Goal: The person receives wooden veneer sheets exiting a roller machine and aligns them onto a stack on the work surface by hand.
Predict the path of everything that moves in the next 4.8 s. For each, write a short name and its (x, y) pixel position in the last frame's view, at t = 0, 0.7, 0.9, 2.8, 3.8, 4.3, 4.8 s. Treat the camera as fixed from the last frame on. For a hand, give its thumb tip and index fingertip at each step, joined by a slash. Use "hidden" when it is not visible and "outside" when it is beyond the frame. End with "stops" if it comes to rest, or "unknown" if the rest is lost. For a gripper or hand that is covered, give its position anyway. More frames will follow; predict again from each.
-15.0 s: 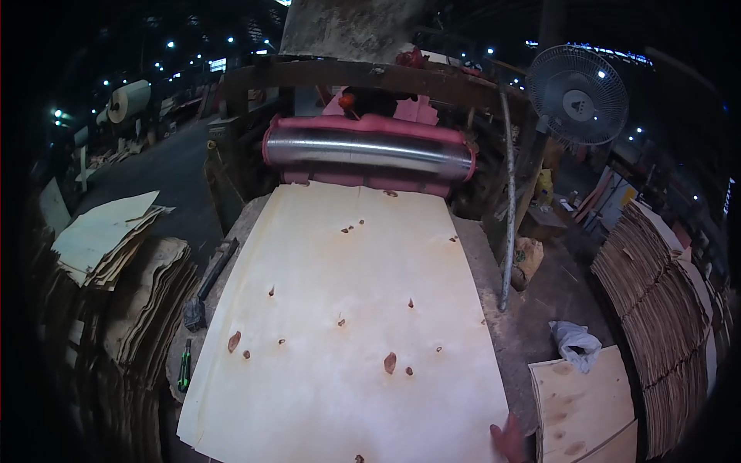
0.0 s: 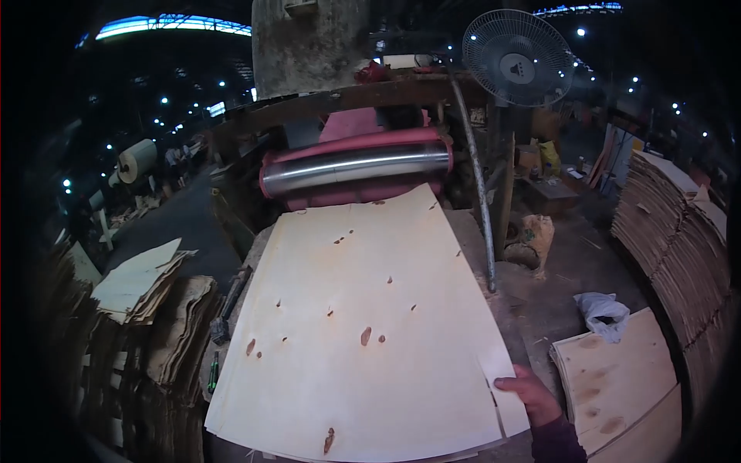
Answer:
veneer sheet with dark knot holes: (359, 310) (392, 282) (366, 260) (376, 181) hidden hidden hidden
veneer sheet with small orange knots: hidden hidden (387, 435) (385, 289) (384, 219) stops
plain pale veneer sheet: hidden hidden hidden hidden (375, 347) (383, 338) (369, 299)
left hand: (305, 460)/(341, 458) (334, 448)/(345, 443) (332, 409)/(344, 405) (327, 443)/(327, 435) (338, 425)/(346, 426) (289, 443)/(304, 440) (319, 451)/(328, 449)
right hand: (500, 384)/(489, 372) (505, 394)/(504, 385) (494, 388)/(503, 372) (502, 383)/(498, 374) (496, 413)/(501, 404) (500, 409)/(488, 400) (511, 403)/(504, 395)

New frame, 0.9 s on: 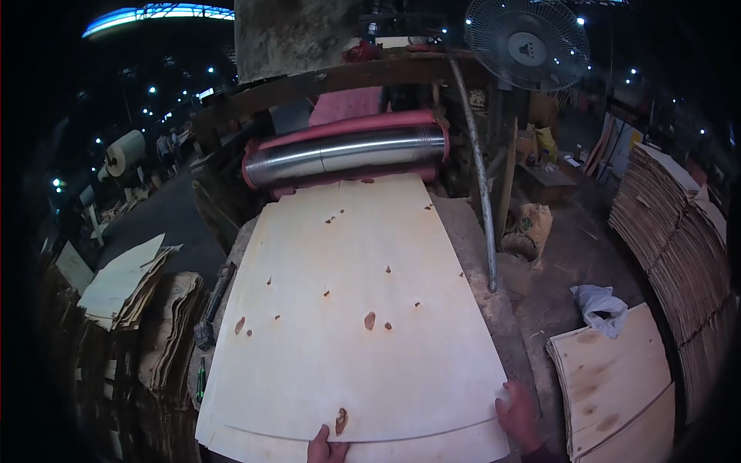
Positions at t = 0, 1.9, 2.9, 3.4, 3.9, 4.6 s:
veneer sheet with dark knot holes: (351, 287) (365, 173) hidden hidden hidden hidden
veneer sheet with small orange knots: (382, 451) (376, 322) (373, 246) (373, 246) (373, 246) hidden
plain pale veneer sheet: hidden hidden (366, 378) (375, 447) (353, 373) (335, 269)
left hand: (323, 425)/(335, 420) outside/(319, 455) (330, 442)/(339, 442) outside outside (322, 379)/(331, 381)
right hand: (496, 406)/(506, 388) (505, 402)/(501, 391) (498, 432)/(503, 420) (503, 433)/(491, 422) (516, 427)/(508, 416) (482, 442)/(490, 427)

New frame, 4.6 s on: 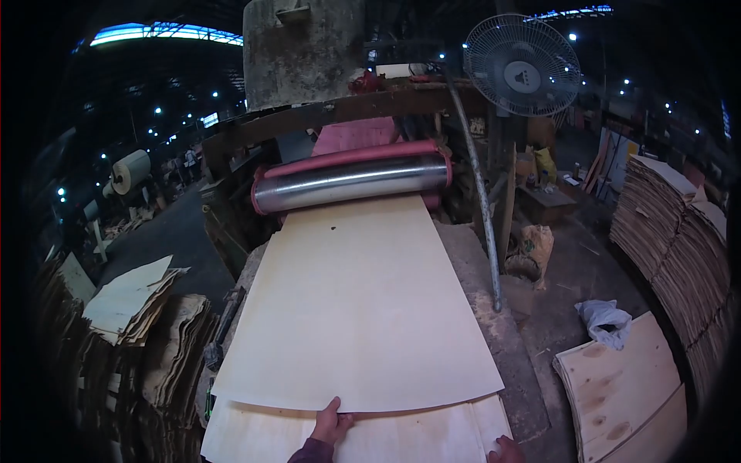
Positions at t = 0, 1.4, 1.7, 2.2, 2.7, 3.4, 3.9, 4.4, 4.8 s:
plain pale veneer sheet: (357, 289) (391, 237) (391, 237) hidden hidden hidden hidden hidden hidden
veneer sheet with a long split and two knots: (388, 438) (381, 376) (382, 361) (380, 372) (415, 386) (462, 396) (369, 293) (411, 276) (411, 276)
streaked veneer sheet with one central knot: hidden hidden hidden hidden hidden hidden (371, 438) (359, 389) (368, 366)
left hand: (335, 398)/(343, 400) outside outside outside (407, 449)/(412, 447) outside (310, 373)/(314, 371) (333, 456)/(342, 454) outside
right hand: (493, 452)/(500, 438) (495, 428)/(483, 420) (499, 435)/(506, 422) (476, 441)/(484, 426) (463, 448)/(458, 444) (516, 442)/(504, 435) (484, 444)/(490, 430) (482, 447)/(479, 445) (499, 435)/(484, 427)

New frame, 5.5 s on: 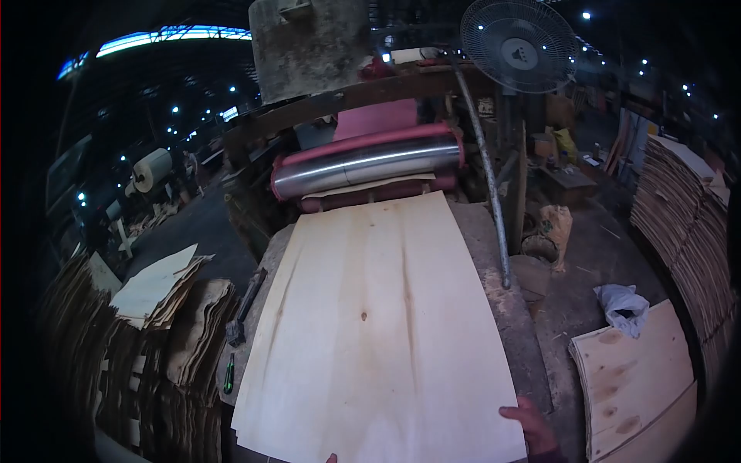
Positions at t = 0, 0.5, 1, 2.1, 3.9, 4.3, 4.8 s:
streaked veneer sheet with one central knot: (376, 315) (366, 264) (368, 231) (368, 231) hidden hidden hidden
veneer sheet with large brown oval knots: hidden (379, 408) (379, 408) (373, 314) (359, 193) (359, 193) hidden
veneer sheet with large brown oval knots: hidden hidden hidden hidden (369, 316) (369, 301) (365, 259)
left hand: outside/(340, 452) (329, 352)/(338, 350) (349, 408)/(355, 406) (346, 451)/(350, 444) (321, 440)/(330, 439) (331, 423)/(342, 422) (337, 343)/(343, 344)
right hand: (503, 409)/(494, 401) (489, 422)/(498, 408) (496, 425)/(505, 414) (505, 403)/(499, 398) (502, 408)/(494, 403) (510, 400)/(515, 391) (499, 429)/(506, 417)

